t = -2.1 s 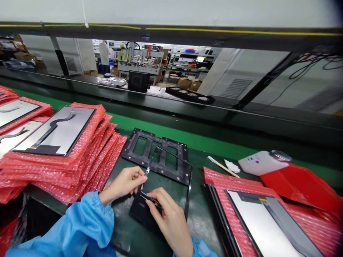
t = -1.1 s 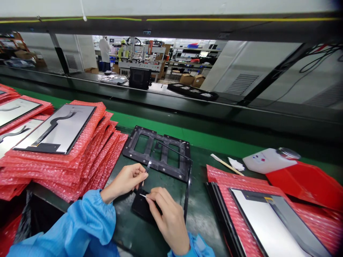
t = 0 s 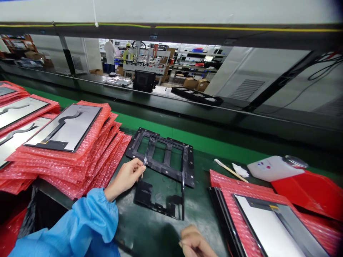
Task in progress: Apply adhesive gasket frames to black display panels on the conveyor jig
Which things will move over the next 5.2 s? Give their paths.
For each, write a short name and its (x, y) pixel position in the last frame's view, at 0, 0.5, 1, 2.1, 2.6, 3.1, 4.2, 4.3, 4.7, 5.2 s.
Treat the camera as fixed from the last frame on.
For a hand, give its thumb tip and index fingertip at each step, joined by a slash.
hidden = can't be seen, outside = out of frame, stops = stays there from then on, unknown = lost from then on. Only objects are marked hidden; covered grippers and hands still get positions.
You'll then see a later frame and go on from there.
thin black rectangular gasket frame: (162, 178) (161, 177) (161, 175) (159, 175) (159, 173) stops
metal tweezers: (148, 203) (148, 198) (147, 194) (143, 211) (154, 244) hidden (142, 201) (142, 204) (142, 216) (143, 197)
left hand: (145, 166)/(143, 171) (146, 166)/(143, 170) (146, 166)/(143, 170) (144, 164)/(141, 168) stops

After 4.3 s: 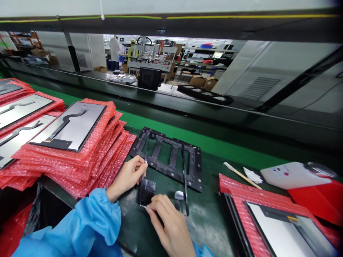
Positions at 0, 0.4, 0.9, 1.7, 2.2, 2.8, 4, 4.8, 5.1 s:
thin black rectangular gasket frame: (165, 176) (164, 173) (164, 174) (163, 172) (164, 176) (164, 177) (176, 179) (173, 184) (174, 185)
metal tweezers: (147, 208) (147, 221) (148, 201) (146, 209) (146, 199) (146, 199) (157, 191) (148, 196) (148, 197)
left hand: (148, 164)/(145, 167) (147, 162)/(144, 166) (148, 163)/(145, 167) (149, 164)/(145, 165) (148, 164)/(145, 168) (149, 165)/(146, 169) (153, 181)/(157, 168) (154, 179)/(154, 176) (155, 179)/(154, 175)
right hand: (150, 208)/(148, 213) (151, 220)/(149, 225) (149, 200)/(147, 200) (149, 208)/(148, 213) (148, 200)/(146, 202) (148, 198)/(148, 203) (158, 192)/(156, 194) (150, 196)/(147, 201) (150, 196)/(147, 202)

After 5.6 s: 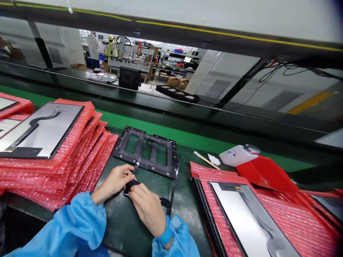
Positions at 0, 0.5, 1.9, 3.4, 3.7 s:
metal tweezers: (130, 196) (130, 196) (128, 196) (142, 184) (140, 184)
right hand: (132, 195)/(130, 199) (132, 196)/(130, 199) (129, 196)/(129, 194) (143, 185)/(142, 184) (138, 186)/(139, 181)

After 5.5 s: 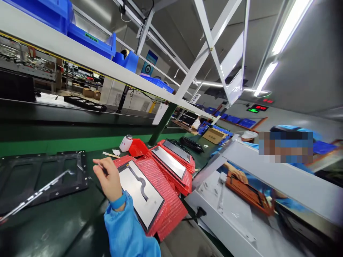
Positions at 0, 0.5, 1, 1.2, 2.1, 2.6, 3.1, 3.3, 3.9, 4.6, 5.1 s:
thin black rectangular gasket frame: hidden (43, 220) (27, 249) (45, 243) (44, 246) outside outside outside outside outside outside
metal tweezers: (102, 168) (83, 183) (88, 181) (91, 181) (87, 184) (76, 189) (41, 232) (41, 231) (35, 235) (35, 254) outside
right hand: (95, 167)/(94, 161) (76, 187)/(79, 179) (81, 180)/(82, 182) (83, 179)/(85, 179) (79, 182)/(82, 186) (69, 188)/(74, 185) (42, 232)/(37, 237) (46, 229)/(40, 233) (42, 232)/(36, 240) (41, 248)/(38, 256) (44, 255)/outside

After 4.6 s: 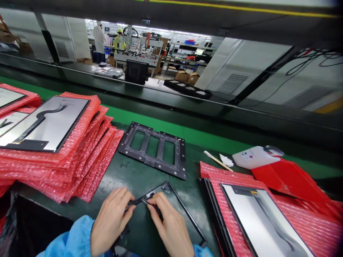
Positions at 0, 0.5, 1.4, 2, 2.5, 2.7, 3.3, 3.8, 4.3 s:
thin black rectangular gasket frame: (158, 228) (160, 230) (161, 222) stops
metal tweezers: (148, 203) (152, 210) (149, 207) (148, 206) (149, 205) (149, 206) (148, 205) (148, 208) (150, 204)
left hand: (133, 203)/(135, 201) (138, 203)/(141, 202) (153, 197)/(162, 187) stops
right hand: (153, 203)/(149, 206) (154, 211)/(150, 212) (153, 209)/(149, 214) (153, 210)/(148, 214) (154, 209)/(149, 214) (153, 210)/(148, 214) (152, 209)/(148, 213) (152, 209)/(148, 213) (154, 206)/(152, 211)

